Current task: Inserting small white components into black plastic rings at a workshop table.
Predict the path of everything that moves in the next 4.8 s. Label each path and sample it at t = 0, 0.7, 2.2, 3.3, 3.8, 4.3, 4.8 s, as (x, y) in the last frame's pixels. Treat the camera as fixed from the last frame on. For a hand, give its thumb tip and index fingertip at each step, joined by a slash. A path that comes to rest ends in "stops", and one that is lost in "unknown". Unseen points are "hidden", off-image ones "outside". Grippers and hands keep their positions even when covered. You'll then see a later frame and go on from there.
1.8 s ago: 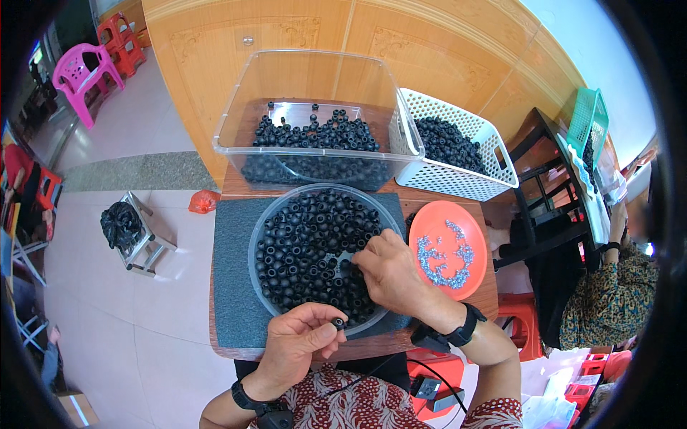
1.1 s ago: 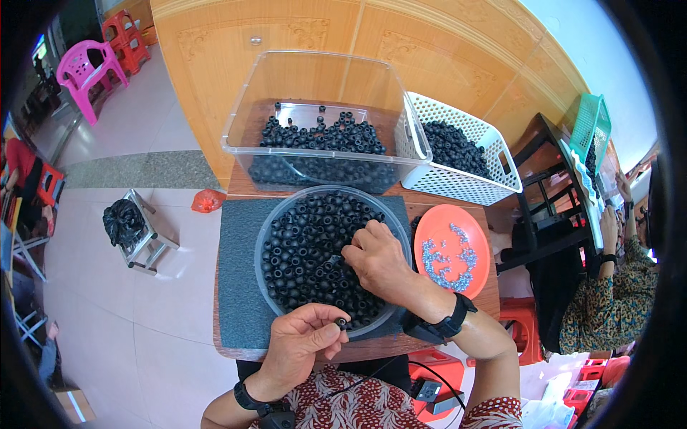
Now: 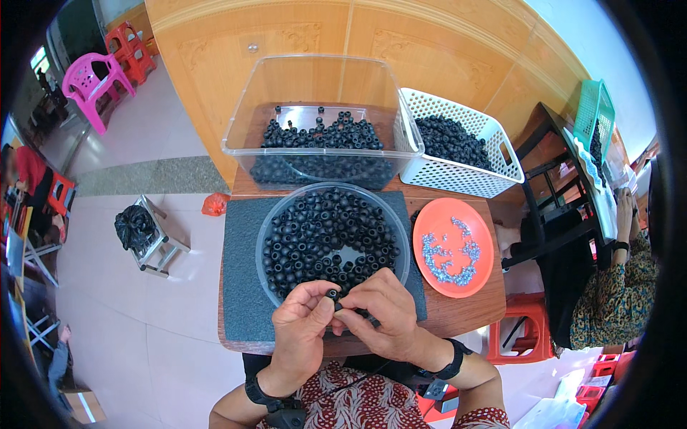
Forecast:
black plastic ring: (333, 295) (343, 306) (350, 311) (360, 320) (361, 312) (381, 292) (400, 272)
left hand: (328, 298)/(333, 286) (337, 309)/(341, 298) (347, 315)/(349, 302) (350, 312)/(353, 309) (348, 304)/(362, 311) (357, 315)/(372, 322) (344, 299)/(347, 295)
right hand: (341, 313)/(347, 303) (358, 307)/(354, 300) (362, 313)/(365, 304) (363, 330)/(366, 308) (361, 320)/(369, 299) (375, 338)/(370, 310) (398, 277)/(409, 271)

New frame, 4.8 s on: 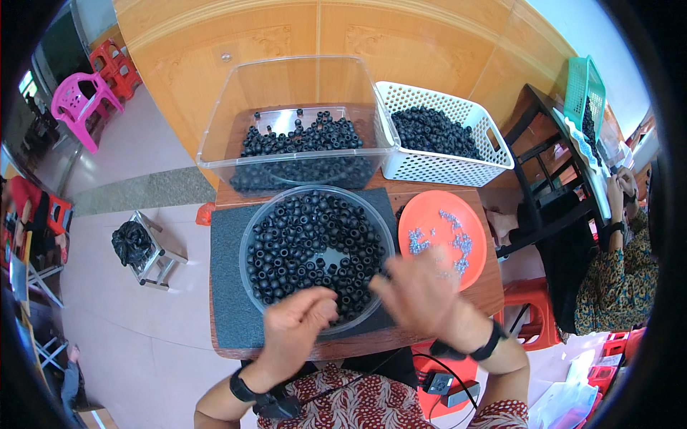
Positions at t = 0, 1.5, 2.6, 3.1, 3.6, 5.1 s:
black plastic ring: hidden hidden (329, 301) (345, 320) (325, 325) (311, 321)
left hand: (330, 303)/(334, 299) (319, 261)/(322, 258) (312, 294)/(331, 301) (334, 317)/(347, 308) (319, 325)/(328, 319) (305, 322)/(313, 314)
right hand: (383, 279)/(393, 273) (394, 248)/(397, 238) (342, 306)/(336, 293) (349, 324)/(345, 307) (348, 271)/(342, 266) (346, 267)/(343, 262)

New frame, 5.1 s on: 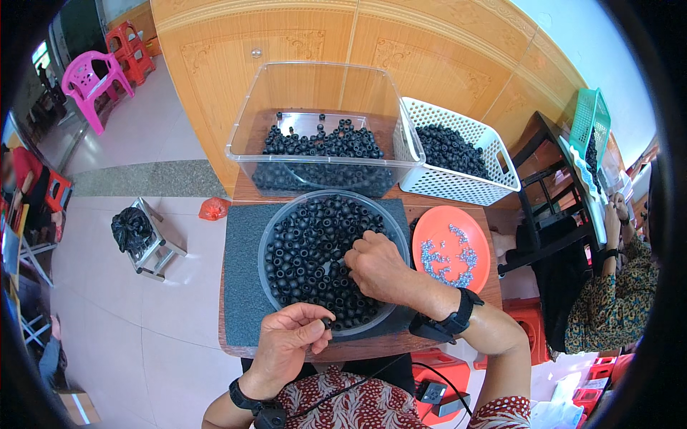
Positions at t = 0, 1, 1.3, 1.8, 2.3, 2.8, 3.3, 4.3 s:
black plastic ring: (326, 322) (343, 322) (344, 323) (341, 320) (341, 327) (339, 324) (336, 322) hidden
left hand: (321, 322)/(328, 315) (339, 326)/(339, 312) (342, 327)/(342, 314) (341, 322)/(343, 312) (339, 330)/(345, 321) (334, 325)/(339, 317) (330, 323)/(338, 316) unknown
right hand: (357, 271)/(355, 266) (356, 326)/(364, 318) (355, 329)/(360, 320) (362, 352)/(354, 323) (379, 284)/(375, 274) (355, 267)/(343, 256) (342, 256)/(339, 251) (345, 256)/(335, 251)

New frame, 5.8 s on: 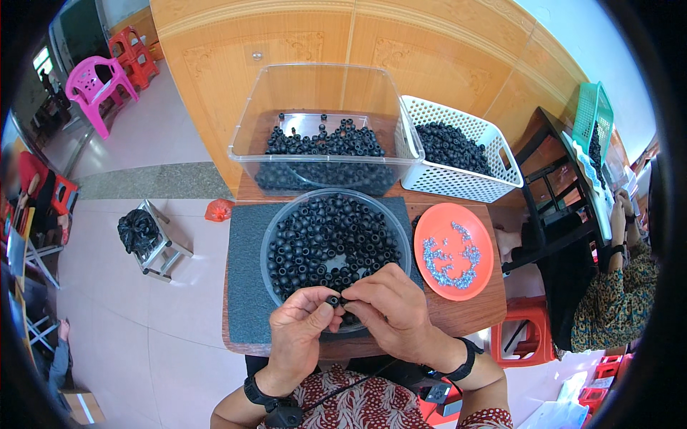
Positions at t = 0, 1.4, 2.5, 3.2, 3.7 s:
black plastic ring: (333, 301) (346, 309) (351, 314) (356, 313) (364, 319)
left hand: (327, 304)/(331, 293) (343, 311)/(346, 298) (342, 310)/(346, 304) (346, 310)/(362, 321) (360, 323)/(367, 322)
right hand: (353, 306)/(350, 292) (357, 308)/(349, 296) (351, 327)/(352, 301) (357, 324)/(363, 303) (372, 334)/(374, 317)

